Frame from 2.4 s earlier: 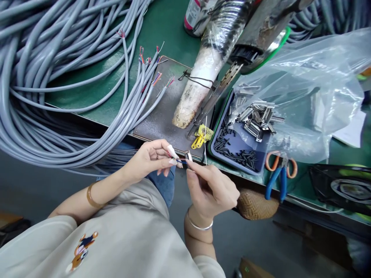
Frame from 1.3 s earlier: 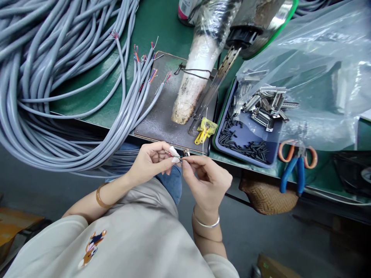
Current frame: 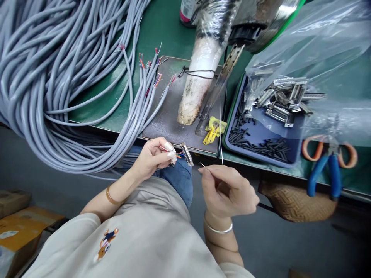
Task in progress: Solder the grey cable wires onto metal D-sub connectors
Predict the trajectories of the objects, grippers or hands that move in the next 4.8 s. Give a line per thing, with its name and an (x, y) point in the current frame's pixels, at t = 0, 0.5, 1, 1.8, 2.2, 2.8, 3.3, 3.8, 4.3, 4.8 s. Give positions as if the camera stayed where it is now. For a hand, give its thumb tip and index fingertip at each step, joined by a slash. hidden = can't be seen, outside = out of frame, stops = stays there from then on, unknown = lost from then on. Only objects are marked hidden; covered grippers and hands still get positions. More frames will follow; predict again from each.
metal D-sub connector: (187, 154) (185, 162) (174, 165) (189, 162) (190, 160) (192, 158) (181, 167) (183, 164) (186, 159) (187, 161)
grey cable with coloured wires: (171, 154) (167, 159) (157, 161) (176, 162) (176, 160) (175, 162) (165, 163) (165, 162) (174, 162) (174, 165)
thin silver solder wire: (221, 139) (217, 140) (212, 140) (222, 138) (217, 137) (216, 140) (215, 141) (214, 140) (214, 151) (211, 150)
left hand: (179, 155)/(169, 152) (167, 157)/(166, 156) (156, 160)/(150, 160) (187, 166)/(179, 166) (184, 163)/(178, 163) (181, 167)/(180, 165) (165, 165)/(158, 162) (167, 164)/(162, 163) (182, 166)/(176, 164) (184, 170)/(180, 168)
right hand: (200, 168)/(205, 171) (199, 167)/(201, 170) (196, 168)/(197, 172) (209, 168)/(212, 169) (206, 165)/(209, 169) (203, 165)/(206, 168) (202, 165)/(207, 168) (199, 167)/(204, 169) (197, 171)/(189, 165) (193, 171)/(185, 163)

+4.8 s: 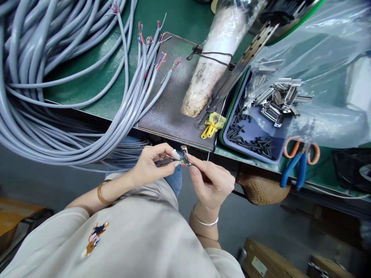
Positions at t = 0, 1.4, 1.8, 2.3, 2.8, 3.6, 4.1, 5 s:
metal D-sub connector: (185, 154) (191, 144) (191, 135) (196, 129) (202, 125) (194, 129) (195, 128) (197, 126)
grey cable with coloured wires: (171, 158) (177, 146) (179, 140) (182, 133) (183, 131) (182, 134) (182, 134) (183, 131)
thin silver solder wire: (212, 145) (216, 132) (221, 123) (222, 114) (223, 110) (222, 114) stops
left hand: (182, 164)/(178, 161) (189, 154)/(180, 150) (190, 145)/(182, 145) (190, 136)/(186, 139) (193, 133)/(192, 135) (197, 138)/(184, 137) (193, 137)/(185, 137) (192, 133)/(186, 133)
right hand: (190, 164)/(184, 156) (196, 153)/(198, 156) (195, 148)/(197, 151) (199, 142)/(202, 146) (202, 135)/(205, 138) (198, 140)/(201, 142) (199, 139)/(202, 142) (199, 136)/(203, 142)

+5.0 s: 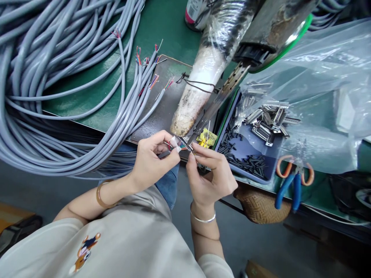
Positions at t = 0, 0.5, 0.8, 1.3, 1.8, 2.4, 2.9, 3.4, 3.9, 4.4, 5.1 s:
metal D-sub connector: (185, 144) (185, 144) (185, 143) (186, 142) (186, 143) (186, 144) (187, 143) (184, 143) (186, 141) (183, 144) (188, 167)
grey cable with coloured wires: (172, 148) (172, 148) (172, 148) (171, 149) (171, 150) (171, 150) (171, 149) (170, 150) (169, 147) (168, 148) (170, 162)
thin silver solder wire: (208, 134) (207, 134) (207, 134) (207, 133) (207, 134) (207, 134) (207, 134) (207, 134) (207, 133) (206, 134) (201, 149)
left hand: (180, 150)/(175, 150) (180, 151)/(175, 150) (179, 150)/(174, 150) (178, 148)/(175, 151) (179, 149)/(175, 151) (179, 150)/(174, 151) (179, 149)/(174, 150) (178, 150)/(174, 151) (175, 147)/(174, 149) (175, 147)/(173, 149) (183, 170)/(175, 161)
right hand: (188, 153)/(191, 160) (189, 152)/(191, 156) (189, 153)/(191, 156) (187, 151)/(190, 154) (186, 151)/(189, 155) (187, 151)/(190, 156) (187, 149)/(190, 154) (186, 152)/(189, 157) (186, 149)/(188, 152) (182, 152)/(184, 155) (185, 168)/(190, 174)

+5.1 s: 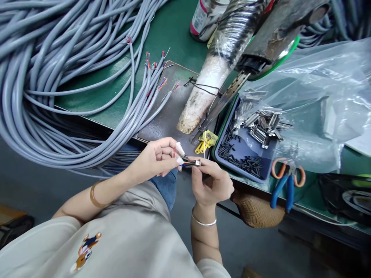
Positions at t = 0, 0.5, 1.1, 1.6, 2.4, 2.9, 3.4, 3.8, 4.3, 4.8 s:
metal D-sub connector: (192, 163) (188, 169) (182, 162) (185, 162) (186, 153) (191, 144) (196, 140) (192, 143) (191, 142) (195, 141)
grey cable with coloured wires: (177, 157) (168, 169) (168, 167) (167, 165) (170, 156) (172, 149) (174, 145) (173, 150) (178, 151) (183, 144)
thin silver solder wire: (205, 147) (201, 148) (202, 153) (203, 153) (206, 139) (211, 133) stops
left hand: (190, 164)/(181, 157) (178, 171)/(182, 177) (181, 174)/(181, 172) (183, 176)/(179, 170) (185, 166)/(175, 160) (181, 147)/(179, 149) (185, 144)/(183, 147) (184, 149)/(183, 150) (183, 147)/(184, 154) (185, 143)/(185, 153)
right hand: (190, 165)/(194, 170) (194, 162)/(196, 166) (181, 167)/(177, 157) (176, 170)/(171, 163) (188, 166)/(190, 167) (191, 154)/(193, 159) (192, 149)/(195, 154) (193, 153)/(195, 158) (192, 150)/(194, 155) (191, 147)/(194, 152)

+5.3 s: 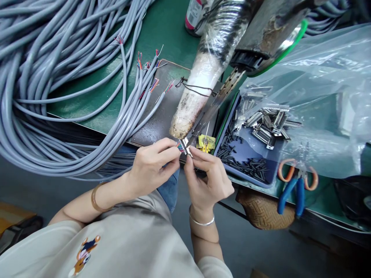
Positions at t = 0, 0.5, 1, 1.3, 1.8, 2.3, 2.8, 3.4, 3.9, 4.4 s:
metal D-sub connector: (185, 147) (184, 157) (186, 178) (193, 202) (185, 172) (187, 172) (186, 176) (188, 167) (179, 153) (182, 150)
grey cable with coloured wires: (173, 153) (165, 161) (166, 173) (166, 190) (166, 169) (165, 171) (165, 174) (165, 175) (162, 164) (163, 160)
thin silver solder wire: (206, 135) (203, 142) (262, 171) (235, 118) (224, 145) (199, 150) (201, 150) (204, 148) (209, 154) (204, 149)
left hand: (176, 154)/(179, 162) (177, 167)/(173, 163) (176, 180)/(172, 179) (179, 198)/(179, 203) (179, 174)/(175, 172) (179, 177)/(176, 174) (181, 179)/(177, 174) (182, 185)/(180, 183) (178, 169)/(173, 166) (176, 160)/(174, 160)
right hand: (186, 157)/(188, 165) (188, 166)/(189, 175) (254, 182)/(240, 213) (237, 148)/(239, 151) (240, 172)/(239, 171) (195, 169)/(192, 176) (189, 170)/(189, 182) (190, 176)/(187, 163) (227, 184)/(236, 179) (187, 165)/(189, 168)

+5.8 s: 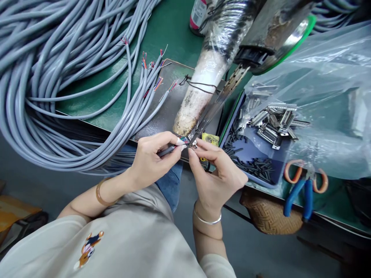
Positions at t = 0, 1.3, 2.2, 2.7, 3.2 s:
metal D-sub connector: (192, 141) (186, 148) (192, 142) (191, 142) (189, 143)
grey cable with coloured wires: (169, 149) (170, 150) (173, 143) (173, 143) (170, 147)
thin silver solder wire: (211, 141) (219, 142) (205, 137) stops
left hand: (180, 146)/(181, 149) (184, 157)/(178, 154) (189, 145)/(180, 145) (191, 145)/(180, 146) (185, 147)/(180, 148)
right hand: (190, 150)/(192, 154) (217, 167)/(221, 164) (191, 152)/(193, 155) (190, 150)/(192, 153) (188, 151)/(191, 157)

